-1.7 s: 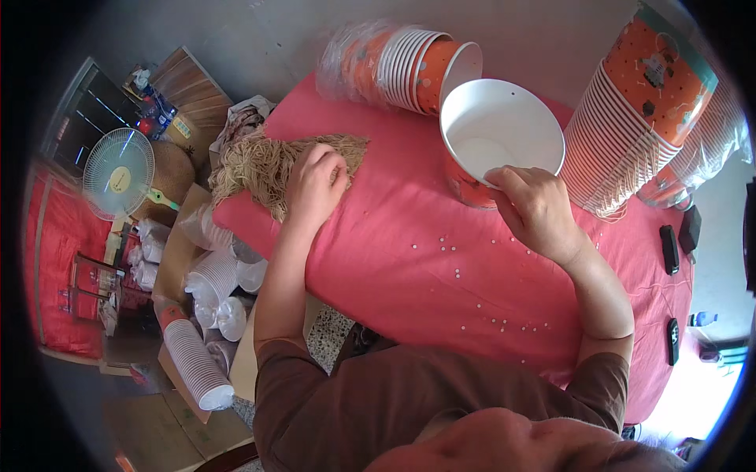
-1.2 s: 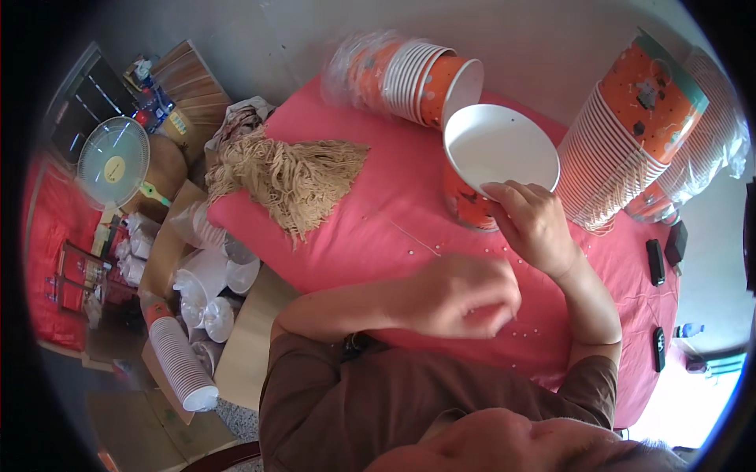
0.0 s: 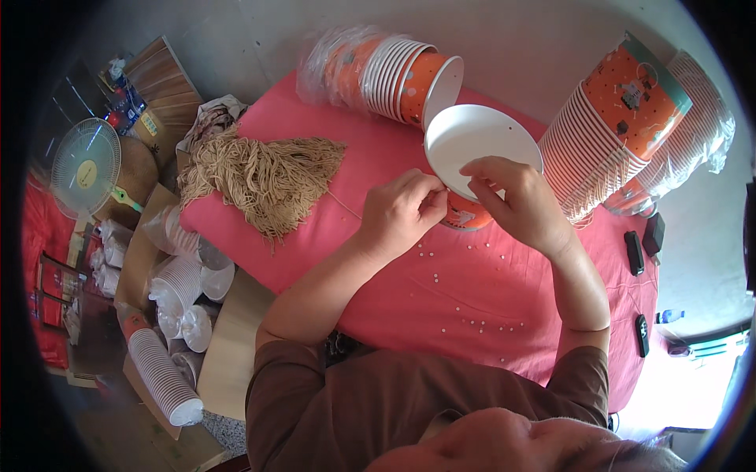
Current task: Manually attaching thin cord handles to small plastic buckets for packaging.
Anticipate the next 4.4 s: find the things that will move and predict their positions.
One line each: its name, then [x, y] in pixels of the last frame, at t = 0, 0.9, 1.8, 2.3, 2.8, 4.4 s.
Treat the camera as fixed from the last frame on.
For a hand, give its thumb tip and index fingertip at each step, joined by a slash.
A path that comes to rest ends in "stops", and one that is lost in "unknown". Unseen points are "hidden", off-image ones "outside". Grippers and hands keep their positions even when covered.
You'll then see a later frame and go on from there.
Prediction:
thin tan cord: [347, 209] [347, 207] [544, 188] [498, 215] [498, 225] [490, 186]
left hand: [439, 194]/[435, 189] [448, 198]/[437, 188] [433, 194]/[431, 190] [433, 197]/[441, 192] [414, 191]/[434, 169] [455, 169]/[458, 167]
right hand: [478, 185]/[471, 171] [459, 184]/[456, 185] [714, 199]/[711, 201] [529, 215]/[527, 197] [498, 207]/[502, 201] [480, 156]/[481, 150]

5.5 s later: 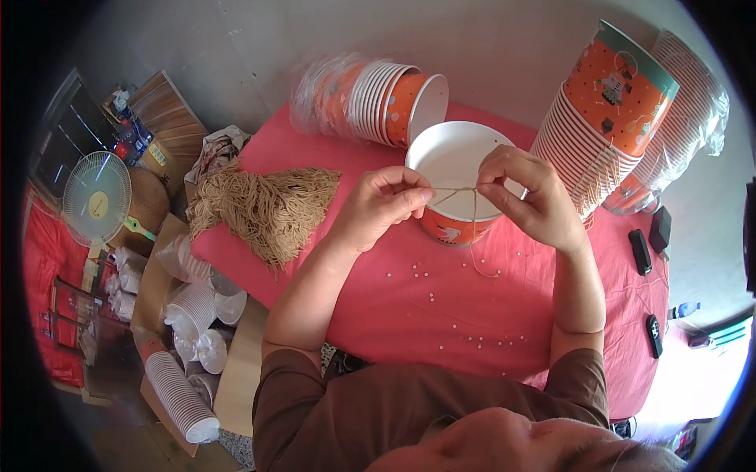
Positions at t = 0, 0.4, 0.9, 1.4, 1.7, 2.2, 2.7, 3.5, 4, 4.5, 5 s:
thin tan cord: [475, 206] [462, 235] [466, 244] [467, 244] [467, 242] [461, 241] stops
left hand: [425, 198]/[430, 198] [436, 202]/[440, 199] [443, 209]/[444, 202] [437, 206]/[439, 200] [440, 205]/[441, 199] [429, 196]/[429, 191] [431, 193]/[434, 192] [426, 188]/[432, 188] [432, 195]/[436, 189] [434, 199]/[434, 194] [433, 191]/[428, 184]
right hand: [485, 190]/[489, 187] [460, 198]/[460, 195] [454, 203]/[456, 196] [456, 203]/[455, 200] [454, 200]/[455, 205] [448, 202]/[457, 187] [445, 209]/[449, 196] [445, 203]/[448, 191] [449, 200]/[452, 192] [455, 202]/[461, 199] [462, 203]/[464, 196]

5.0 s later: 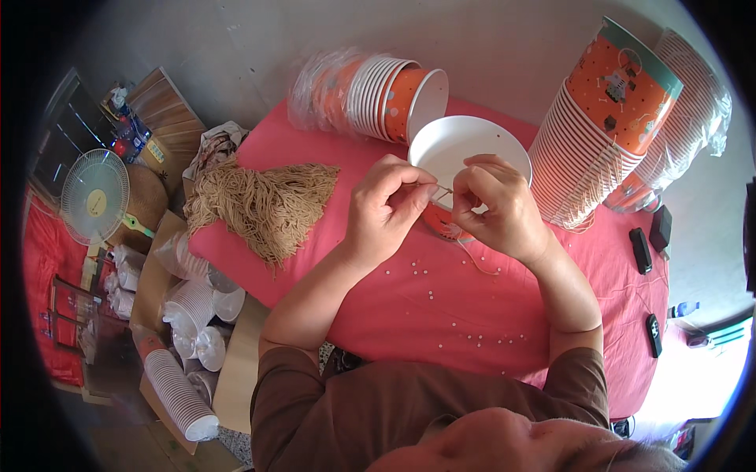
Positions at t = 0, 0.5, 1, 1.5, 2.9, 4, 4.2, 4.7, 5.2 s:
orange paper bucket with white interior: [468, 176] [468, 176] [468, 176] [468, 176] [473, 179] [459, 176] [459, 170] [471, 196] [466, 193]
thin tan cord: [461, 244] [463, 243] [464, 247] [467, 245] [528, 172] [512, 154] [514, 151] [525, 164] [502, 161]
left hand: [433, 187]/[428, 180] [430, 186]/[423, 183] [442, 206]/[443, 196] [434, 206]/[432, 197] [437, 211]/[441, 204] [440, 217]/[447, 203] [454, 230]/[462, 202] [389, 156]/[388, 149] [469, 264]/[492, 230]
right hand: [462, 199]/[464, 192] [472, 201]/[470, 186] [461, 223]/[462, 202] [463, 214]/[463, 195] [559, 158]/[567, 153] [529, 155]/[533, 152] [529, 156]/[532, 147] [552, 174]/[544, 158] [543, 205]/[531, 167]

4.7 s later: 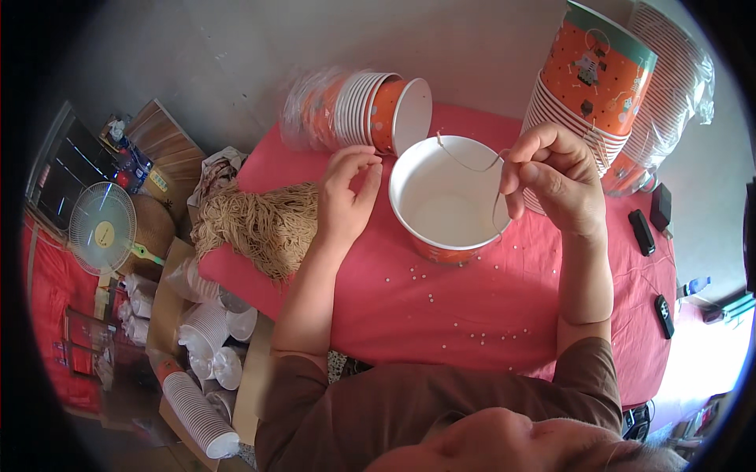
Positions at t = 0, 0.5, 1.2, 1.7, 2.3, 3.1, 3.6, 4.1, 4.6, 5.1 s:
orange paper bucket with white interior: [452, 199] [447, 197] [447, 197] [447, 197] [447, 197] [447, 197] [447, 197] [459, 181] [476, 161] [474, 163]
thin tan cord: [495, 162] [470, 162] [447, 191] [431, 180] [428, 181] [427, 182] [430, 189] [447, 177] [465, 157] [455, 168]
left hand: [376, 169]/[375, 162] [455, 264]/[477, 229] [408, 206]/[415, 204] [422, 220]/[435, 219] [430, 226]/[426, 218] [422, 222]/[417, 218] [435, 234]/[429, 223] [441, 243]/[442, 234] [431, 236]/[438, 224] [432, 230]/[438, 220]
right hand: [524, 168]/[513, 154] [515, 200]/[498, 164] [494, 160]/[494, 141] [446, 229]/[428, 200] [448, 220]/[445, 214] [443, 222]/[440, 214] [460, 212]/[457, 204] [477, 230]/[478, 224] [472, 229]/[477, 224] [468, 231]/[472, 229]

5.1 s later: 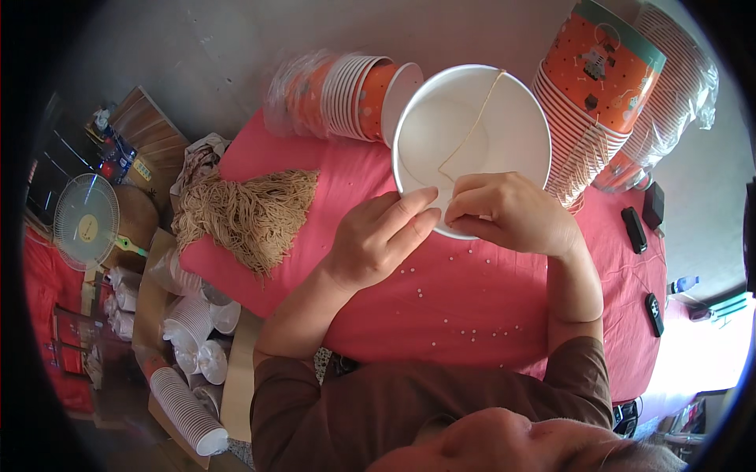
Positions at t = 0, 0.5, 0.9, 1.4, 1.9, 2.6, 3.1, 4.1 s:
orange paper bucket with white interior: [471, 152] [463, 160] [461, 167] [460, 166] [457, 171] stops
thin tan cord: [450, 157] [457, 156] [465, 147] [466, 148] [458, 157] [457, 156] [460, 158] [454, 204]
left hand: [423, 223]/[430, 213] [421, 212]/[426, 197] [419, 206]/[413, 195] [423, 210]/[422, 206] [377, 171]/[368, 168] [408, 192]/[409, 172] [430, 221]/[430, 182] [411, 193]/[410, 189]
right hand: [462, 224]/[466, 223] [453, 230]/[448, 220] [449, 217]/[442, 207] [443, 218]/[438, 207] [447, 213]/[449, 197] [445, 206]/[435, 186] [444, 226]/[431, 219] [478, 205]/[463, 186]

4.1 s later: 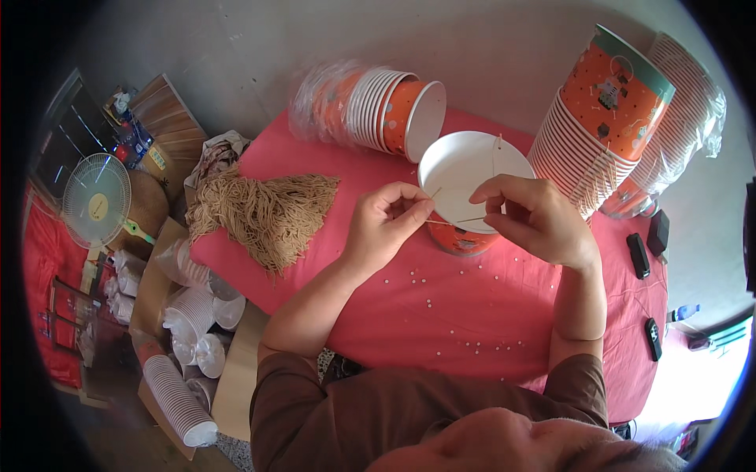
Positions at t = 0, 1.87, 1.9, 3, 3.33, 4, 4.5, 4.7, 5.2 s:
thin tan cord: [470, 219] [472, 205] [472, 206] [483, 168] [481, 169] [483, 162] [483, 164] [491, 163] [493, 164]
left hand: [430, 205]/[429, 202] [444, 221]/[449, 214] [443, 221]/[449, 214] [446, 227]/[443, 223] [441, 223]/[438, 220] [435, 216]/[434, 212] [431, 214]/[434, 214] [428, 209]/[430, 211] [429, 210]/[436, 206]
right hand: [493, 221]/[480, 203] [491, 205]/[492, 197] [488, 207]/[490, 199] [459, 218]/[460, 214] [458, 216]/[457, 214] [452, 219]/[457, 208] stops

